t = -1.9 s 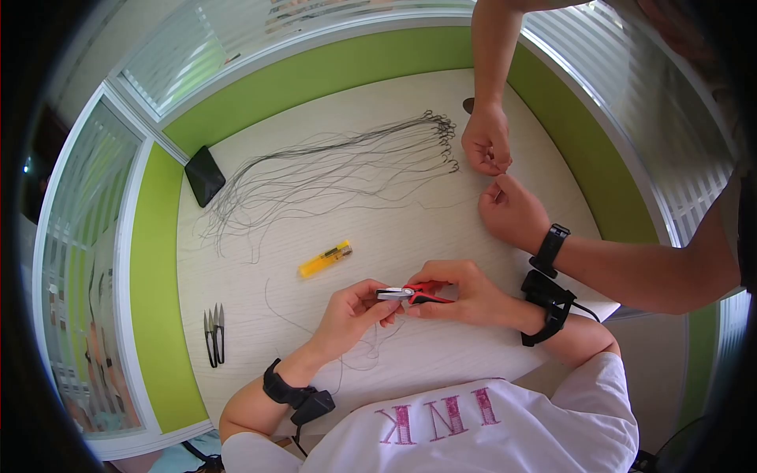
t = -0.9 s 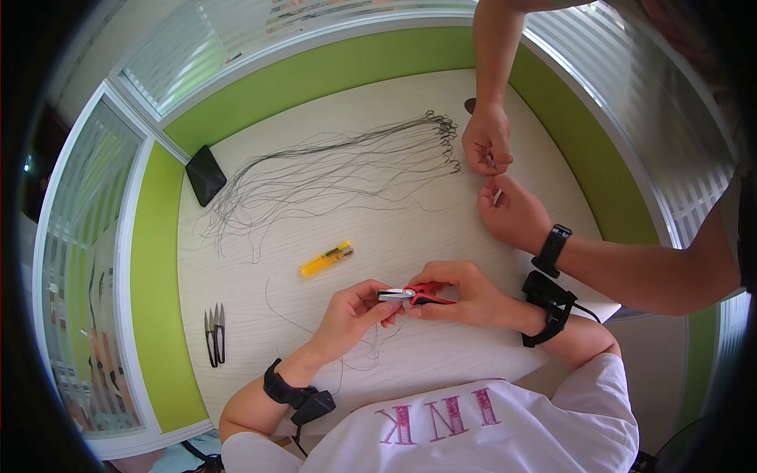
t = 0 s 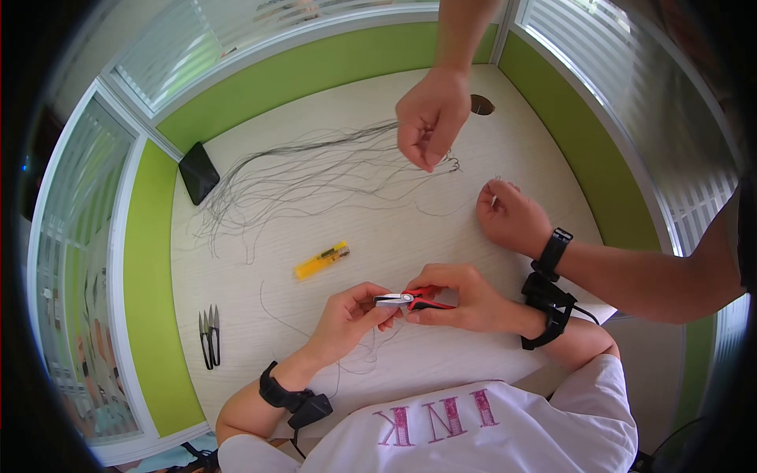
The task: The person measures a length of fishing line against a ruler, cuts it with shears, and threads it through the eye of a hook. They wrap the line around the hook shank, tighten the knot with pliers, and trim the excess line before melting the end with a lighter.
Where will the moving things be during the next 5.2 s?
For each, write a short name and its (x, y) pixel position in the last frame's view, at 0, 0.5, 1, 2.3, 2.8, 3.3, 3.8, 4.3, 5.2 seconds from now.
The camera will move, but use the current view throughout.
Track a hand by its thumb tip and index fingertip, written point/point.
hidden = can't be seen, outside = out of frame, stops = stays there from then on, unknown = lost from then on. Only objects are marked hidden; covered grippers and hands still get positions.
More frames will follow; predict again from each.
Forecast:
red-handled needle-nose pliers: (412, 299) (413, 304) (409, 308) (401, 311) stops
fishing hook with long line: (378, 330) (375, 335) (375, 334) (368, 336) stops
right hand: (415, 321)/(411, 297) (415, 324)/(410, 300) (412, 325)/(408, 300) (404, 333)/(399, 305) stops

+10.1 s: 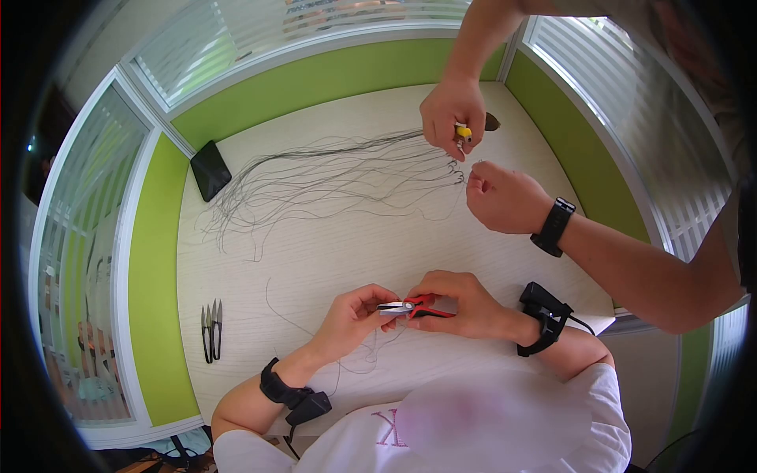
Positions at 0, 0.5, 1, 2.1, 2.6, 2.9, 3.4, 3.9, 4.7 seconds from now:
red-handled needle-nose pliers: (414, 307) (414, 307) (415, 305) (414, 306) (426, 283) (424, 278) (432, 270) (424, 290) (412, 308)

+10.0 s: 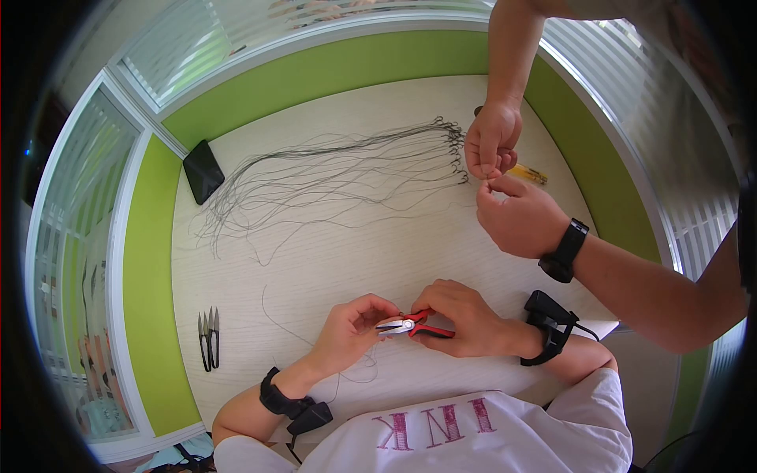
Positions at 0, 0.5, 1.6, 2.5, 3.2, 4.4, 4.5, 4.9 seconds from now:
red-handled needle-nose pliers: (414, 325) hidden (414, 324) hidden (437, 288) (441, 284) (442, 285) (439, 295)
fishing hook with long line: (374, 348) (373, 348) hidden (374, 346) (367, 330) (391, 348) stops

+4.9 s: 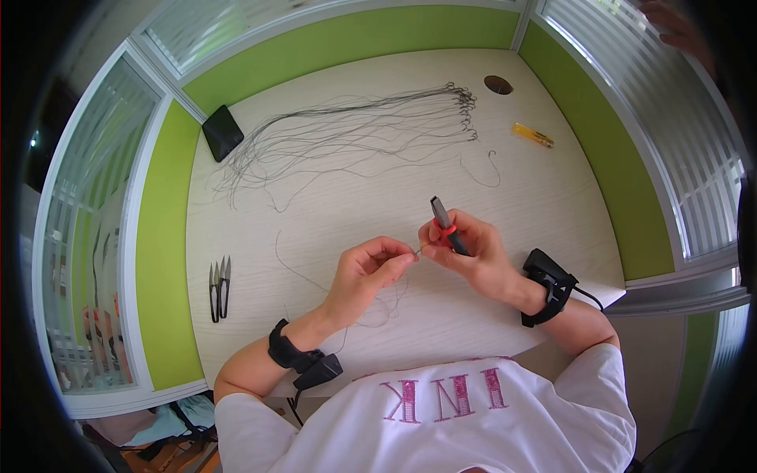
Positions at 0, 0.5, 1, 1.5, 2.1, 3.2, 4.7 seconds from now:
red-handled needle-nose pliers: (448, 229) (441, 236) (435, 235) (434, 235) (435, 232) (434, 236) (431, 240)
fishing hook with long line: (400, 281) (390, 269) (395, 263) (395, 263) (391, 267) (388, 263) (373, 236)
left hand: (403, 259)/(410, 258) (399, 257)/(398, 251) (402, 261)/(403, 257) (406, 259)/(406, 256) (402, 255)/(402, 253) (386, 240)/(388, 244) (354, 237)/(362, 225)
right hand: (429, 253)/(429, 239) (430, 254)/(432, 232) (422, 255)/(425, 235) (425, 255)/(424, 240) (423, 253)/(425, 238) (445, 244)/(444, 228) (441, 249)/(446, 235)

